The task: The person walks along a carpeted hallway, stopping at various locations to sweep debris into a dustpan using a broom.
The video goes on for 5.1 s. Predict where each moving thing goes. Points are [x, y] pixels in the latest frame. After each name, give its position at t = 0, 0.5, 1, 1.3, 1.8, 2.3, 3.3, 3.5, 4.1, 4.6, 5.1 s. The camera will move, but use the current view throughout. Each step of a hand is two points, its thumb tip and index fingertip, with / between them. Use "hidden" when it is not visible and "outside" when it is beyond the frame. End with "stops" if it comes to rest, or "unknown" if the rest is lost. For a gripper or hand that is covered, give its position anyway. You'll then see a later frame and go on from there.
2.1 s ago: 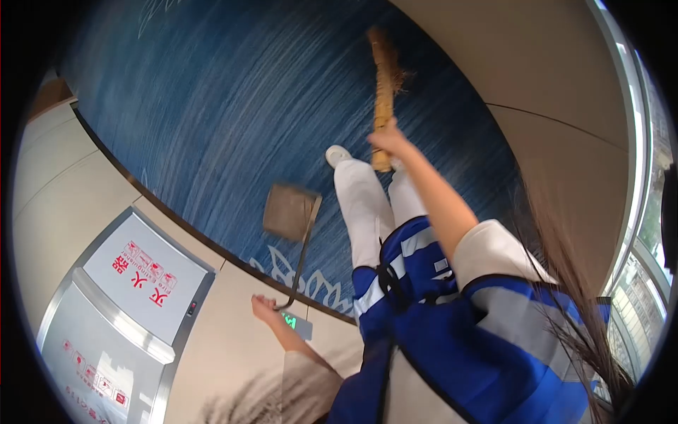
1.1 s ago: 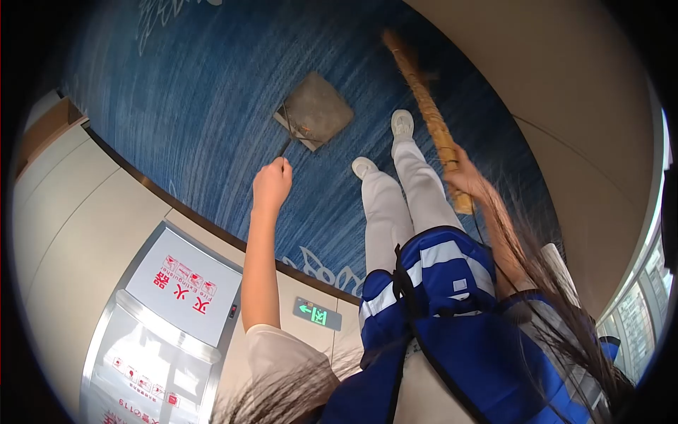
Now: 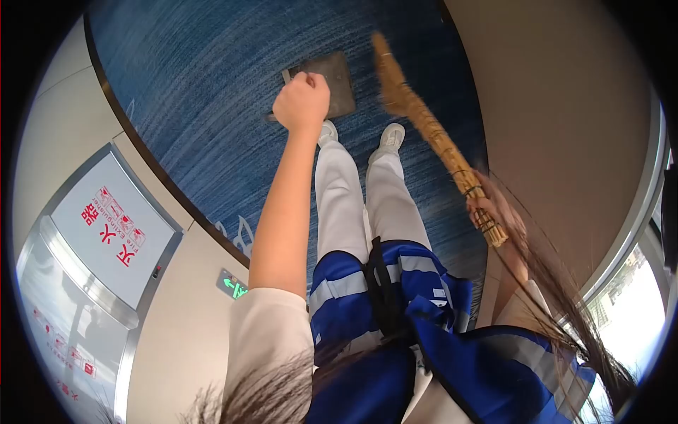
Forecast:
straw broom: [432, 129] [373, 125] [405, 119] [395, 39] [320, 64] [313, 23] [336, 8] [301, 66] [336, 6] [261, 84] outside
long-handled metal dustpan: [323, 85] [307, 90] [284, 100] [237, 109] [189, 114] [186, 107] [204, 95] [204, 92] [201, 99] [195, 102] [198, 104]
left hand: [313, 74]/[309, 83] [307, 82]/[308, 94] [263, 126]/[259, 137] [224, 142]/[226, 154] [184, 111]/[202, 121] [188, 112]/[193, 121] stops
right hand: [471, 204]/[473, 172] [380, 191]/[393, 157] [441, 187]/[450, 155] [408, 76]/[424, 53] [336, 125]/[354, 89] [367, 73]/[370, 40] [370, 50]/[373, 16] [339, 120]/[333, 81] [374, 53]/[376, 25] [303, 96]/[313, 83] [364, 35]/[375, 16]

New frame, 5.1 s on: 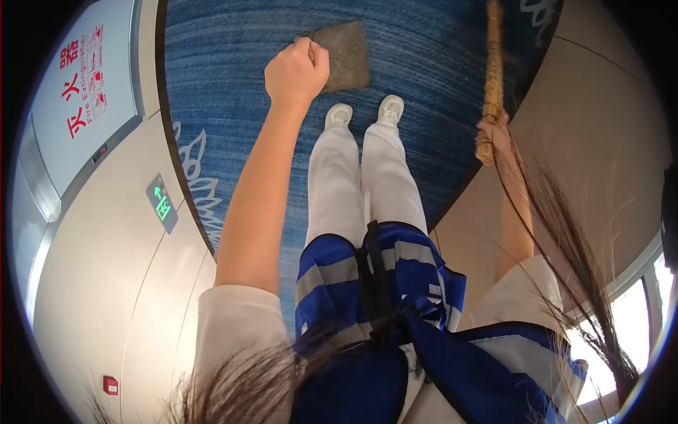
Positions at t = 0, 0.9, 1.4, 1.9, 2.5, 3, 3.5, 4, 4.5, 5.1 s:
straw broom: [494, 76] [511, 104] [419, 122] [512, 88] [431, 129] [510, 96] [405, 130] [501, 181] outside hidden
long-handled metal dustpan: [337, 57] [351, 55] [360, 53] [352, 55] [354, 53] [358, 56] [354, 59] [272, 56] [115, 43] [107, 8]
left hand: [315, 49]/[309, 61] [315, 49]/[311, 62] [316, 51]/[312, 64] [317, 50]/[312, 63] [317, 49]/[312, 63] [317, 49]/[314, 61] [318, 59]/[309, 71] [141, 90]/[153, 112] [89, 82]/[103, 89] [91, 41]/[101, 45]
right hand: [479, 125]/[493, 114] [496, 150]/[511, 136] [424, 192]/[436, 160] [500, 128]/[515, 114] [458, 204]/[457, 174] [492, 134]/[507, 124] [420, 206]/[426, 176] [491, 222]/[499, 204] [515, 80]/[507, 66] unknown

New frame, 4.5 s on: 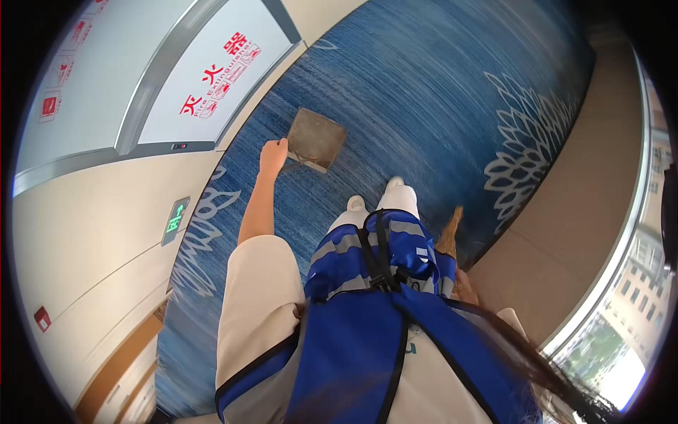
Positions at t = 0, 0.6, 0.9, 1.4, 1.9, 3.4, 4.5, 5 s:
straw broom: [449, 237] [417, 24] [375, 24] [348, 89] [354, 38] [341, 98] [345, 74] [348, 65]
long-handled metal dustpan: [315, 141] [308, 82] [305, 87] [291, 92] [280, 104] [273, 105] [276, 102] [279, 105]
left hand: [282, 141]/[282, 153] [288, 97]/[289, 109] [288, 106]/[292, 118] [268, 104]/[281, 112] stops
right hand: [454, 277]/[454, 271] [437, 45]/[435, 39] [391, 42]/[391, 36] [380, 110]/[375, 95] [376, 48]/[374, 43] [381, 93]/[376, 88] [385, 64]/[382, 62] [368, 85]/[367, 75]

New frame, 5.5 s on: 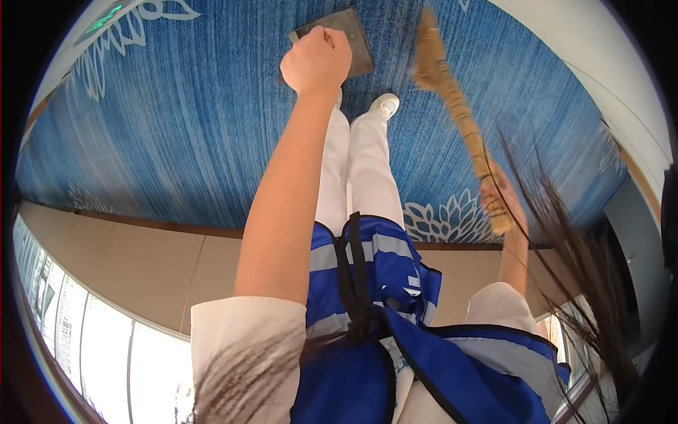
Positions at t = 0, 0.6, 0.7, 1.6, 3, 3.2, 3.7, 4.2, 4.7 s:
straw broom: [462, 114] [412, 97] [394, 109] [444, 277] [493, 274] [496, 275] [495, 259] [521, 245] [509, 268]
long-handled metal dustpan: [335, 45] [342, 47] [345, 48] [393, 99] [550, 217] [544, 219] [537, 230] [539, 233] [536, 236]
left hand: [328, 35]/[327, 53] [331, 32]/[328, 45] [331, 34]/[328, 47] [384, 136]/[362, 140] [573, 240]/[574, 234] [565, 242]/[566, 236] [553, 256]/[555, 258] [560, 245]/[563, 231] [545, 252]/[547, 247]
right hand: [486, 188]/[490, 162] [393, 155]/[418, 129] [385, 177]/[406, 145] [425, 289]/[426, 285] [491, 276]/[488, 274] [494, 277]/[491, 276] [498, 258]/[490, 260] [526, 243]/[518, 246] [511, 276]/[503, 272]

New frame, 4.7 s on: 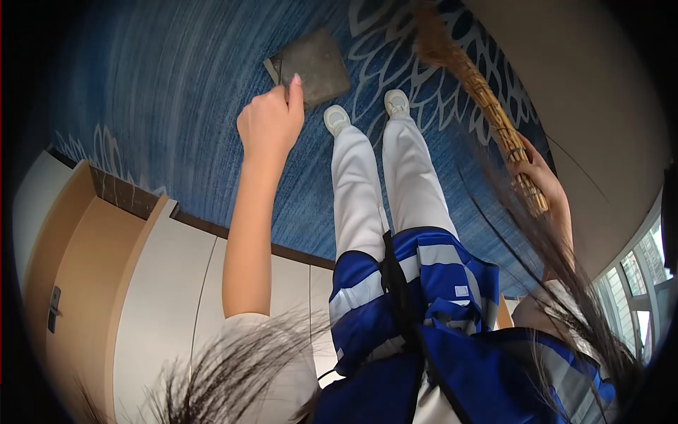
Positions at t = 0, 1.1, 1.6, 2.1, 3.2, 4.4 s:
straw broom: [489, 106] [492, 91] [400, 126] [487, 92] [428, 92] [362, 110]
long-handled metal dustpan: [309, 70] [315, 75] [319, 74] [322, 73] [321, 70] [282, 61]
left hand: [298, 93]/[285, 111] [283, 73]/[286, 89] [281, 73]/[283, 90] [281, 69]/[285, 87] [279, 66]/[283, 83] [284, 48]/[284, 64]
right hand: [512, 167]/[511, 134] [491, 146]/[501, 115] [440, 194]/[438, 157] [481, 141]/[494, 123] [427, 148]/[444, 116] [401, 181]/[403, 149]

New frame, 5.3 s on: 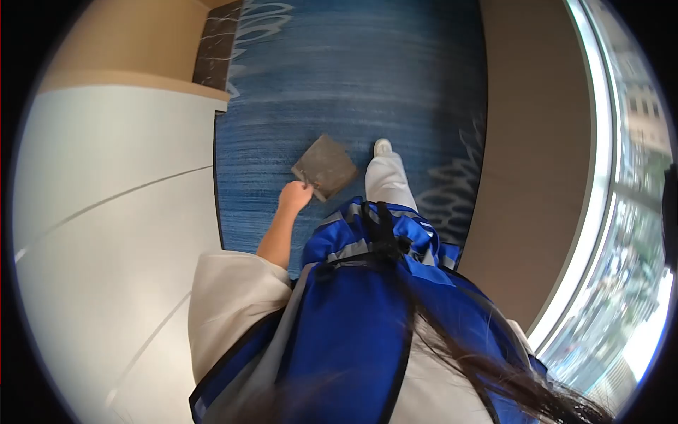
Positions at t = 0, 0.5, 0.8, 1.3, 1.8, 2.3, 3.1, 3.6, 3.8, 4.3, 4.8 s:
straw broom: [436, 167] [449, 116] [406, 29] outside outside [238, 35] [228, 27] [250, 42] [234, 12] [236, 33] [235, 17]
long-handled metal dustpan: [324, 167] [253, 128] [228, 107] [218, 72] [221, 53] [208, 62] [196, 81] [200, 74] [201, 74] [203, 70] [205, 69]
left hand: [310, 185]/[305, 191] [225, 157]/[229, 166] [210, 127]/[216, 138] [207, 93]/[213, 105] [205, 76]/[212, 83] [196, 79]/[207, 80] [192, 84]/[200, 84] stops
right hand: [437, 273]/[437, 268] [477, 129]/[484, 128] [437, 56]/[441, 51] outside outside [255, 29]/[254, 27] [258, 27]/[258, 27] [268, 7]/[272, 12] outside [258, 29]/[252, 28] outside

